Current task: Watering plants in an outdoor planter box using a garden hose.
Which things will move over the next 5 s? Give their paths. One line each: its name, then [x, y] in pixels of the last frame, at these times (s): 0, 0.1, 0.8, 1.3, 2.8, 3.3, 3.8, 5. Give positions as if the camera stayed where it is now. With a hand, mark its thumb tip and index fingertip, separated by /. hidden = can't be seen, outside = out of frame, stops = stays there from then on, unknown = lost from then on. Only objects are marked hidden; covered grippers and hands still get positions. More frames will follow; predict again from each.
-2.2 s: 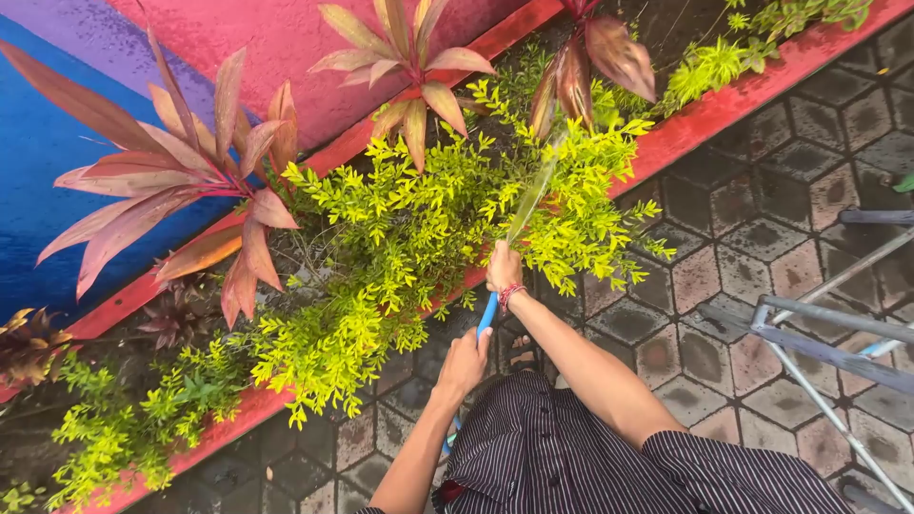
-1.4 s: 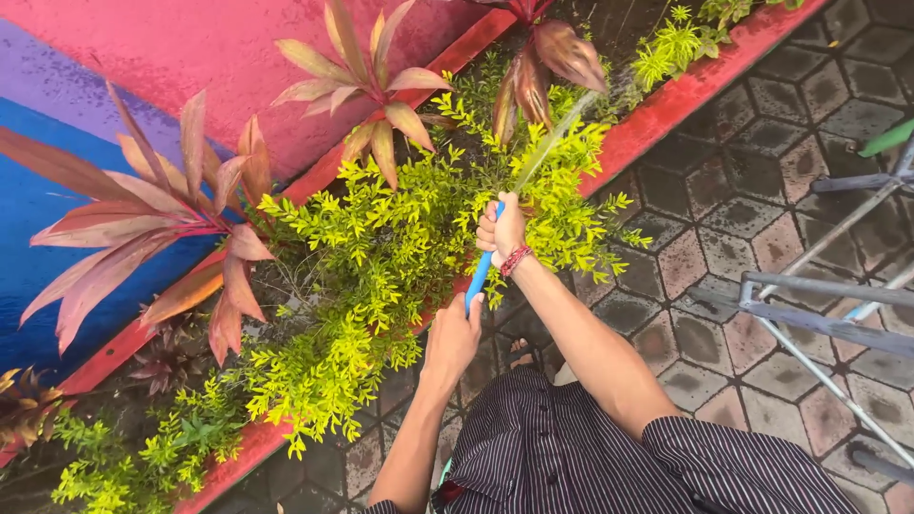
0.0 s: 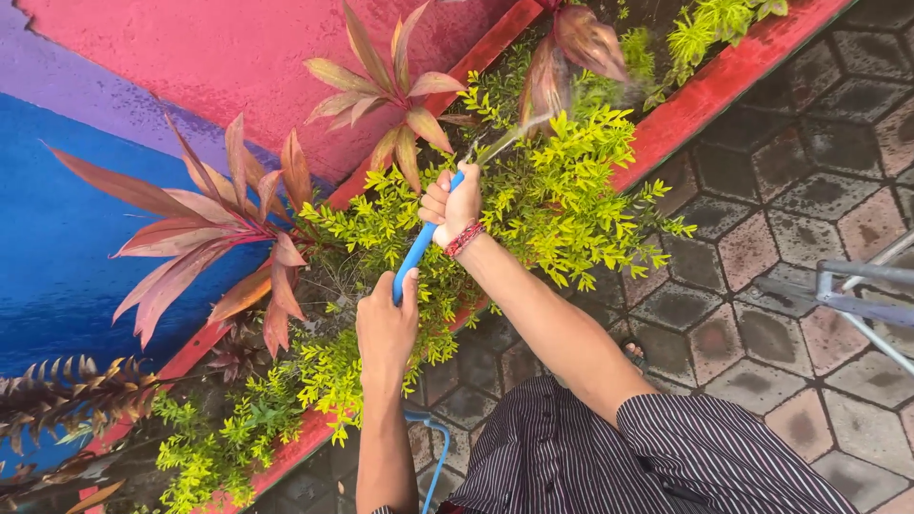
blue garden hose: [417, 251] [417, 250] [452, 215] [520, 201] [579, 243] [554, 297] [648, 262] [671, 227]
left hand: [409, 272]/[407, 302] [409, 271]/[408, 302] [445, 234]/[442, 266] [526, 229]/[514, 267] [594, 264]/[589, 311] [569, 313]/[577, 352] [666, 286]/[638, 293] [681, 248]/[680, 256]
right hand: [455, 160]/[450, 188] [456, 159]/[451, 187] [508, 114]/[500, 143] [553, 92]/[551, 122] [586, 130]/[595, 159] [549, 197]/[559, 218] [629, 171]/[640, 198] [652, 121]/[647, 157]

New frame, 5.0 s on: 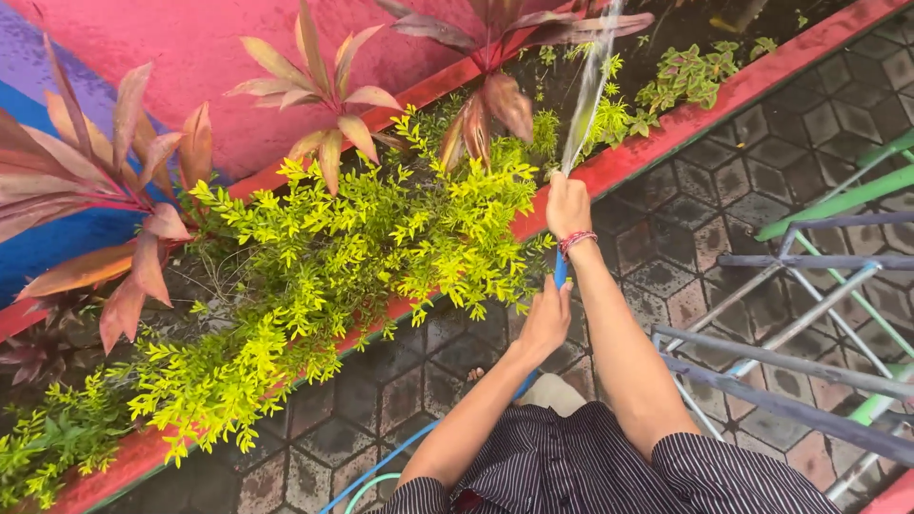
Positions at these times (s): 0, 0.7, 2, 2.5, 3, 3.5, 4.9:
blue garden hose: [560, 266] [543, 254] [663, 176] [680, 161] [663, 150] [631, 153] [630, 199]
left hand: [566, 283]/[563, 291] [549, 272]/[548, 279] [680, 183]/[675, 198] [692, 168]/[686, 182] [675, 160]/[670, 174] [645, 157]/[641, 174] [647, 201]/[636, 220]
right hand: [556, 177]/[548, 206] [541, 159]/[533, 191] [635, 92]/[625, 121] [654, 73]/[645, 102] [640, 66]/[635, 90] [608, 87]/[602, 108] [606, 147]/[599, 174]

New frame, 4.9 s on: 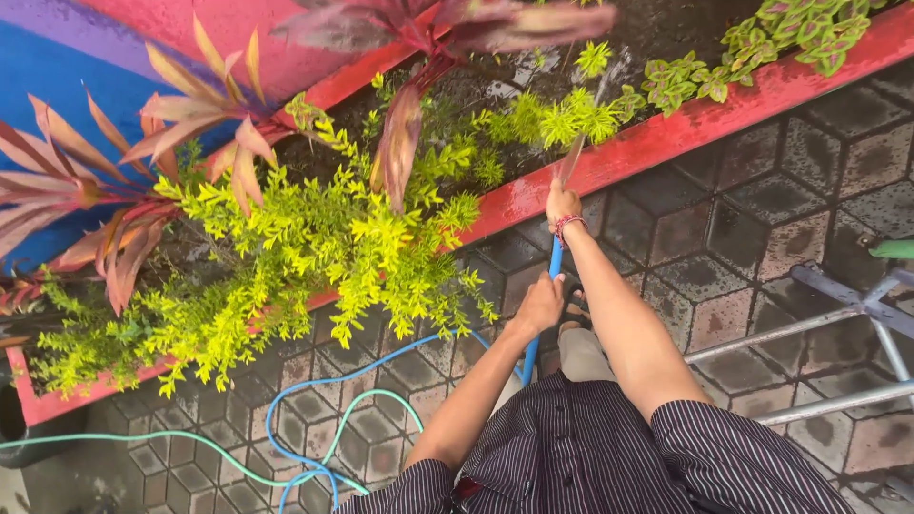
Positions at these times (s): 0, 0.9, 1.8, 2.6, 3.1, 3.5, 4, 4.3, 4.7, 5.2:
blue garden hose: [556, 257] [499, 302] [484, 318] [490, 292] [473, 268] [478, 234] [500, 205] [503, 207] [495, 208] [488, 212]
left hand: [558, 275]/[552, 286] [497, 325]/[498, 333] [475, 350]/[477, 357] [480, 322]/[476, 328] [469, 294]/[465, 300] [476, 264]/[466, 270] [504, 235]/[488, 244] [510, 234]/[493, 244] [499, 237]/[484, 247] [491, 241]/[478, 249]
right hand: [548, 182]/[544, 207] [490, 229]/[493, 247] [485, 243]/[484, 265] [502, 213]/[501, 229] [486, 181]/[484, 209] [507, 140]/[501, 167] [537, 112]/[528, 139] [533, 119]/[526, 142] [519, 120]/[516, 144] [512, 121]/[509, 147]

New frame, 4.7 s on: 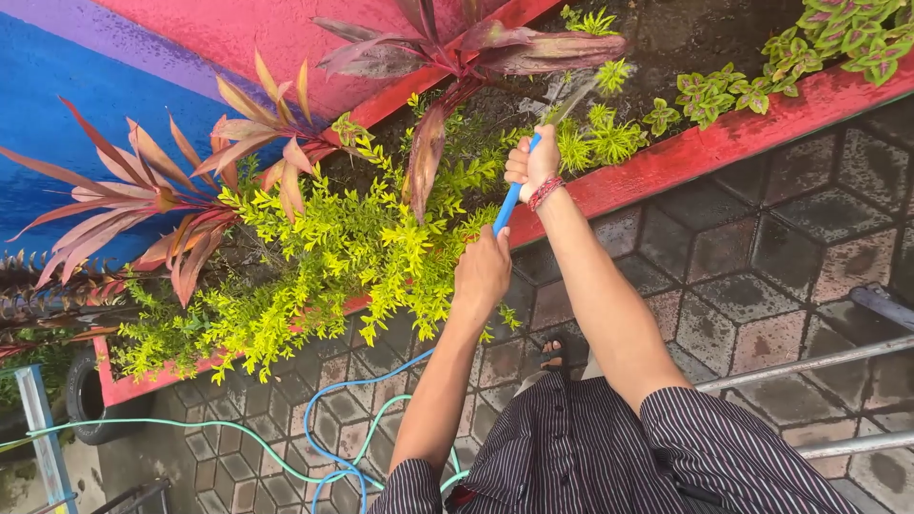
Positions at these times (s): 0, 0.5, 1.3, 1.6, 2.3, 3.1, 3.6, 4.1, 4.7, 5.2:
blue garden hose: [507, 207] [500, 211] [492, 215] [491, 217] [494, 210] [504, 176] [510, 168] [526, 159] [556, 158] [566, 162]
left hand: [507, 233]/[496, 243] [499, 236]/[490, 245] [492, 243]/[484, 253] [491, 244]/[484, 257] [496, 240]/[494, 249] [513, 207]/[512, 221] [519, 198]/[517, 215] [535, 189]/[534, 206] [567, 188]/[563, 193] [572, 187]/[570, 196]
right hand: [532, 126]/[529, 149] [526, 127]/[521, 151] [515, 131]/[512, 154] [514, 132]/[509, 155] [509, 109]/[506, 139] [506, 45]/[503, 88] [509, 38]/[506, 81] [521, 35]/[521, 74] [546, 43]/[540, 86] [557, 49]/[554, 85]

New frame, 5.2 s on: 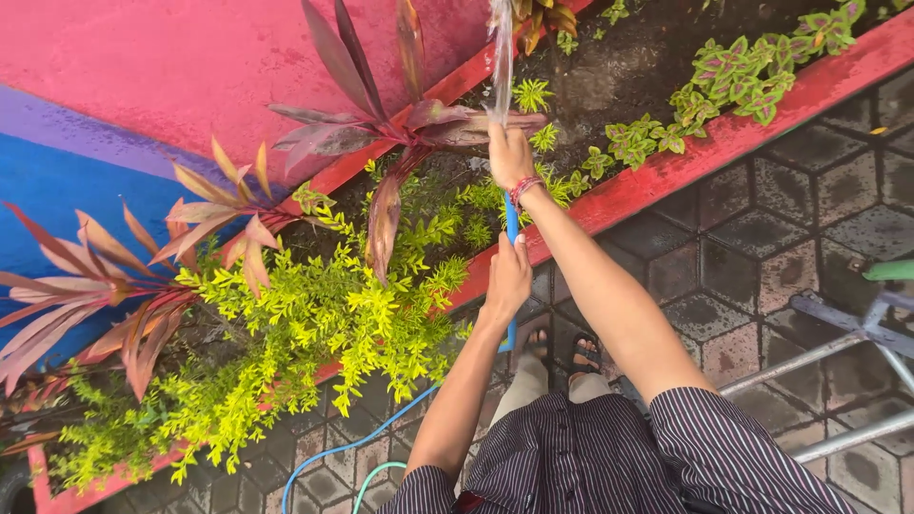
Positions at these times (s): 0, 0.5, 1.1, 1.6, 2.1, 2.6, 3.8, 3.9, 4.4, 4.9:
blue garden hose: [511, 218] [546, 216] [589, 218] [580, 219] [542, 247] [516, 272] [560, 257] [569, 251] [608, 211] [675, 165]
left hand: [519, 241]/[520, 248] [540, 234]/[536, 229] [579, 228]/[573, 222] [572, 229]/[566, 226] [535, 258]/[528, 259] [511, 279]/[504, 281] [553, 268]/[544, 266] [562, 263]/[555, 262] [598, 230]/[591, 223] [663, 190]/[651, 193]
right hand: [490, 123]/[491, 153] [577, 145]/[568, 168] [631, 156]/[612, 176] [618, 162]/[602, 180] [567, 195]/[557, 211] [539, 218]/[533, 236] [593, 198]/[584, 216] [603, 190]/[596, 209] [655, 138]/[642, 160] [740, 77]/[725, 101]

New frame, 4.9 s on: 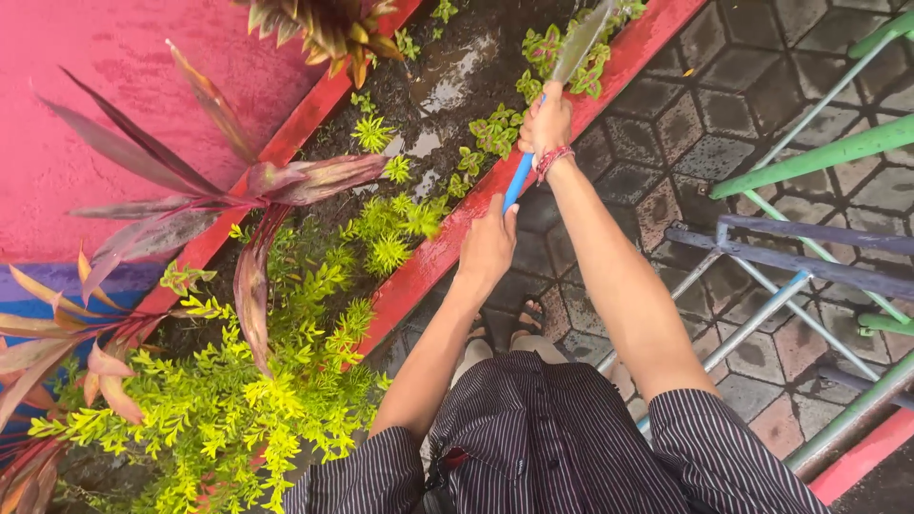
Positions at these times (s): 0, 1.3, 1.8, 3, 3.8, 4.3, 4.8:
blue garden hose: [518, 180] [485, 160] [542, 110] [563, 81] [510, 127] [484, 151] [486, 146]
left hand: [513, 208]/[506, 211] [486, 169]/[482, 171] [540, 116]/[534, 121] [565, 92]/[555, 95] [508, 136]/[504, 142] [481, 160]/[479, 166] [484, 157]/[480, 161]
right hand: [548, 86]/[542, 112] [507, 95]/[503, 114] [567, 45]/[559, 64] [589, 5]/[583, 27] [528, 61]/[523, 81] [497, 88]/[494, 104] [495, 79]/[493, 99]

